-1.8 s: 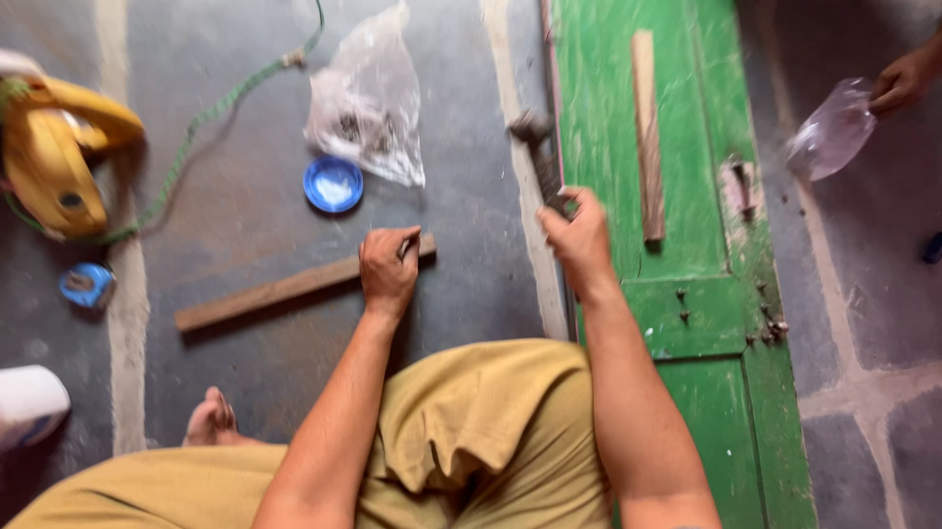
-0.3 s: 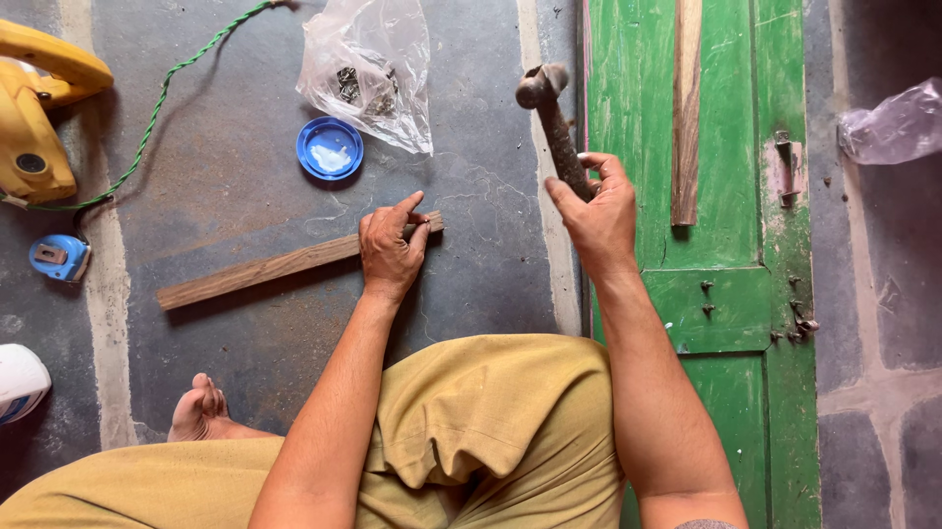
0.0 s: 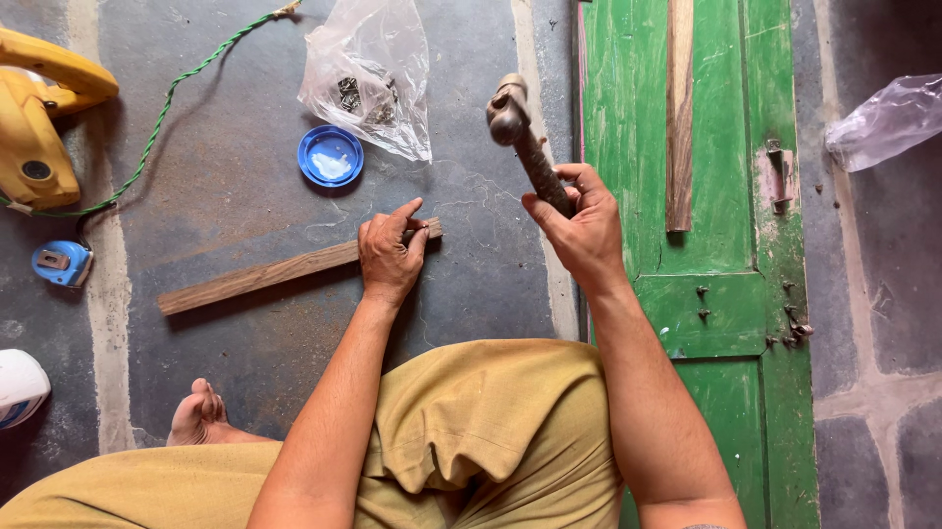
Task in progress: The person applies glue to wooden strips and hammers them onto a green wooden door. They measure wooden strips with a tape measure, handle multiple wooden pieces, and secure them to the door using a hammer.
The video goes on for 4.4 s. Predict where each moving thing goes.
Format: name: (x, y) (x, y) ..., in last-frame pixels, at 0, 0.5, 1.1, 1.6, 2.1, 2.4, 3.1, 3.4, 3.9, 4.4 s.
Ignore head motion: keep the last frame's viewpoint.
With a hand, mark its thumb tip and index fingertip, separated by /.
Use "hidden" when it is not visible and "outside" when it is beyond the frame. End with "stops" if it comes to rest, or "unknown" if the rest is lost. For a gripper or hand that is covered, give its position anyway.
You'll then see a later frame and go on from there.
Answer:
ball-peen hammer with wooden handle: (530, 154) (507, 195) (477, 230) (481, 228) (476, 231) (509, 212) (511, 223) (492, 243) stops
left hand: (425, 228)/(420, 202) (425, 229)/(420, 196) (424, 229)/(418, 195) (423, 233)/(410, 189) (426, 235)/(411, 192) (429, 250)/(420, 212) (414, 236)/(408, 211) (412, 235)/(406, 211) (418, 240)/(414, 216) (418, 242)/(412, 219)
right hand: (526, 198)/(543, 181) (524, 228)/(524, 187) (495, 254)/(472, 223) (498, 252)/(481, 219) (499, 257)/(476, 229) (522, 241)/(514, 204) (513, 219)/(510, 200) (496, 241)/(487, 220) (498, 242)/(495, 217) (502, 242)/(495, 215)

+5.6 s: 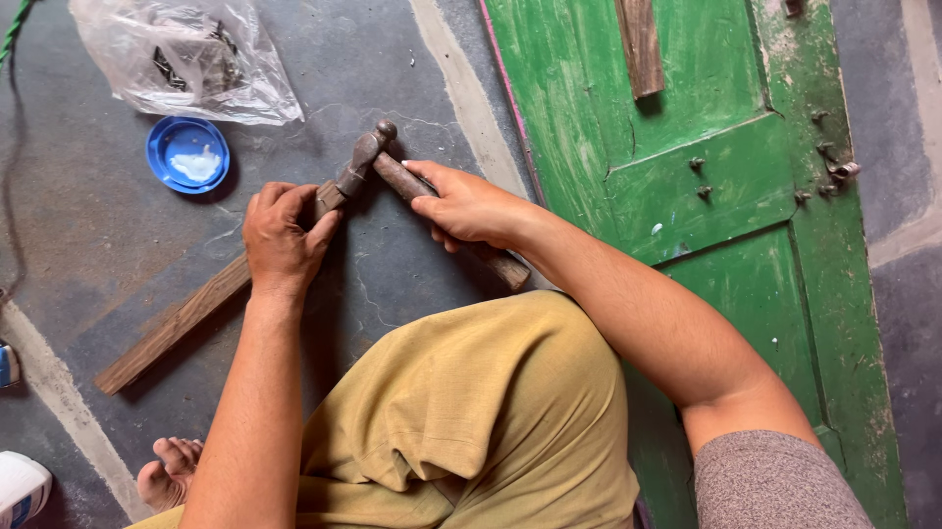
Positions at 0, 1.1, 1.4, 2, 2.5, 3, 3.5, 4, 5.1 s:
ball-peen hammer with wooden handle: (414, 191) (440, 161) (441, 156) (484, 170) (484, 170) (484, 170) (484, 170) (459, 131) (347, 161)
dark brown glued wooden strip: (222, 288) (214, 301) (232, 296) (280, 236) (296, 225) (271, 233) (195, 287) (195, 280) (182, 290)
left hand: (335, 215)/(317, 193) (333, 221)/(313, 198) (350, 237)/(308, 187) (332, 198)/(334, 187) (336, 200)/(340, 188) (327, 175)/(332, 172) (312, 207)/(284, 186) (311, 202)/(287, 177) (304, 211)/(278, 188)
right hand: (413, 203)/(403, 166) (446, 198)/(454, 133) (412, 240)/(370, 195) (378, 193)/(362, 177) (380, 186)/(367, 163) (355, 197)/(316, 168) (438, 193)/(456, 118) (455, 166)/(446, 111) (388, 204)/(334, 165)

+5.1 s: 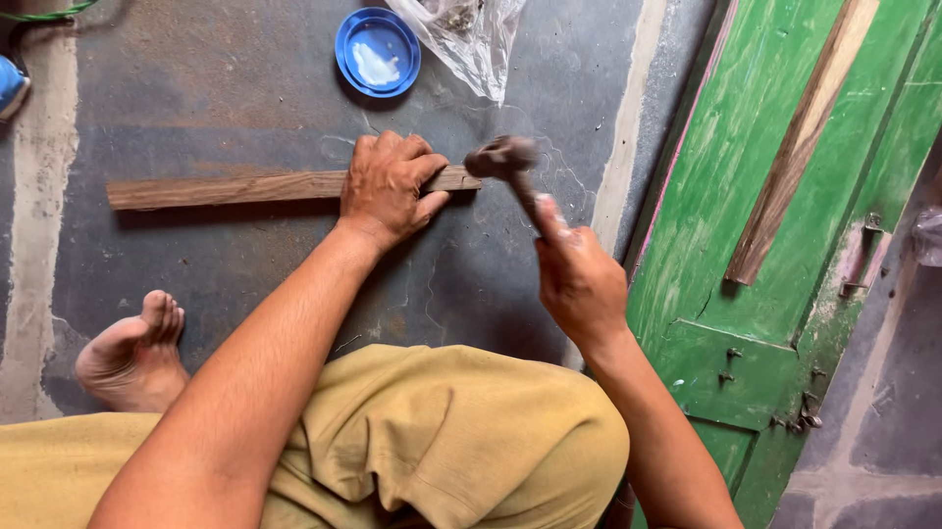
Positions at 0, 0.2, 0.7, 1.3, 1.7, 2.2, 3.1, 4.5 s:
ball-peen hammer with wooden handle: (525, 191) (523, 197) (525, 181) (535, 181) (523, 176) (545, 189) (521, 194) (502, 203)
right hand: (539, 243)/(544, 196) (536, 239)/(541, 192) (543, 240)/(546, 195) (543, 233)/(553, 191) (540, 236)/(539, 195) (557, 241)/(570, 197) (536, 248)/(548, 203) (532, 243)/(527, 201)

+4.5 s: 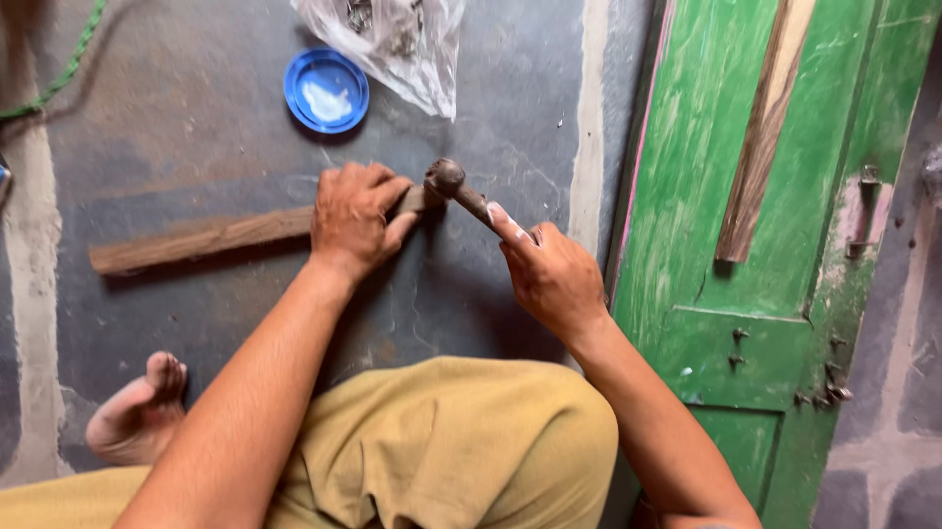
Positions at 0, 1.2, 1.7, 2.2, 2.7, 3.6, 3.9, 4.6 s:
ball-peen hammer with wooden handle: (475, 207) (488, 188) (576, 241) (548, 253) (562, 246) (524, 261) (531, 252) (543, 234)
dark brown glued wooden strip: (268, 228) (270, 192) (263, 215) (262, 238) (256, 244) (169, 197) (214, 231) (211, 225)
left hand: (414, 204)/(408, 173) (418, 214)/(412, 190) (418, 210)/(409, 157) (434, 228)/(420, 210) (411, 233)/(390, 189) (91, 102)/(54, 119) (135, 209)/(142, 250) (374, 211)/(359, 190)
right hand: (509, 243)/(493, 203) (512, 229)/(497, 212) (578, 301)/(606, 261) (548, 300)/(568, 265) (556, 299)/(583, 261) (535, 302)/(543, 256) (536, 296)/(551, 253) (546, 285)/(567, 241)

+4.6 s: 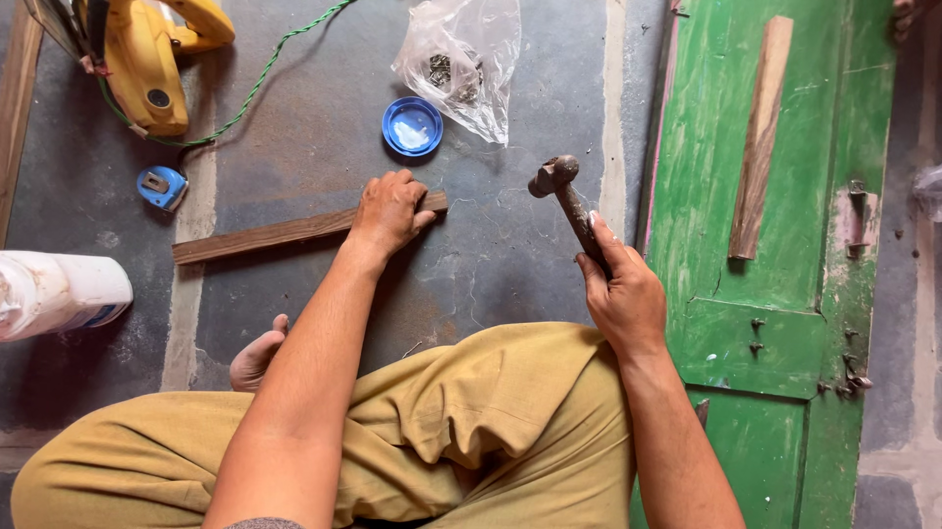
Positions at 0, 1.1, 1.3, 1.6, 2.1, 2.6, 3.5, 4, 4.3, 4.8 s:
ball-peen hammer with wooden handle: (573, 210) (589, 221) (588, 219) (604, 196) (601, 204) stops
left hand: (433, 219)/(420, 202) (395, 206)/(380, 194) (290, 197)/(287, 189) (351, 239)/(365, 237) (431, 67)/(430, 67) (433, 68)/(430, 64) (438, 130)/(438, 131) (436, 201)/(433, 196) (440, 188)/(442, 182) (443, 188)/(442, 163)
right hand: (580, 256)/(593, 214) (593, 265)/(611, 225) (592, 257)/(614, 217) (603, 243)/(633, 201) (600, 249)/(633, 207) (599, 248)/(635, 200) (599, 253)/(637, 209) (600, 259)/(639, 213) (601, 259)/(642, 212) (602, 258)/(644, 206)

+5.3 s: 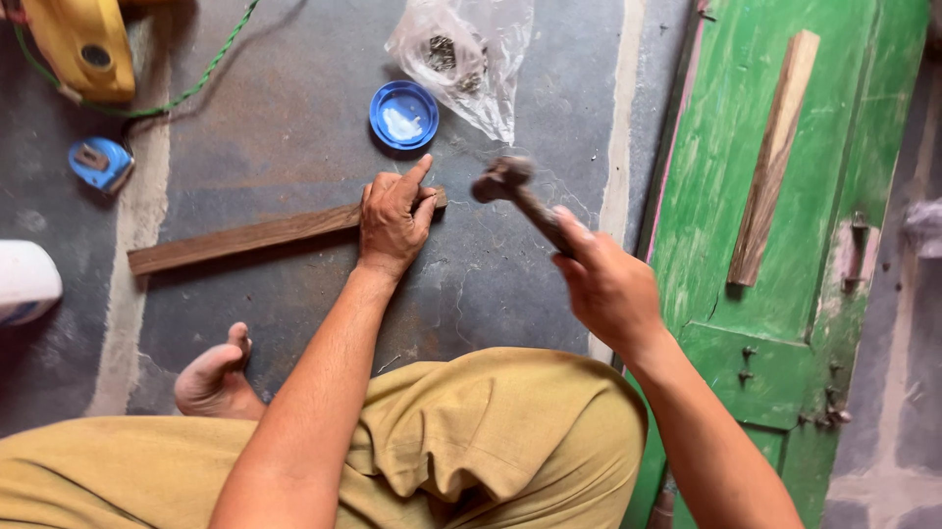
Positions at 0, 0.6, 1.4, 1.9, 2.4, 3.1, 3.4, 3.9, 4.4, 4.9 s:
ball-peen hammer with wooden handle: (531, 212) (475, 205) (506, 201) (508, 193) (507, 192) (477, 193) (470, 196) (487, 196) (475, 194) (489, 189)
dark brown glued wooden strip: (289, 229) (276, 238) (279, 247) (284, 238) (289, 241) (276, 241) (275, 247) (276, 236) (280, 246) (276, 231)
left hand: (433, 197)/(430, 157) (436, 200)/(428, 162) (436, 221)/(419, 172) (438, 211)/(424, 194) (436, 215)/(421, 193) (437, 215)/(424, 198) (438, 218)/(427, 196) (437, 217)/(422, 201) (442, 209)/(425, 199) (437, 218)/(421, 197)
right hand: (556, 260)/(560, 211) (510, 248)/(491, 210) (534, 240)/(523, 200) (535, 238)/(526, 196) (533, 235)/(524, 193) (512, 234)/(496, 196) (509, 237)/(492, 200) (507, 229)/(489, 199) (514, 232)/(498, 197) (513, 226)/(490, 201)

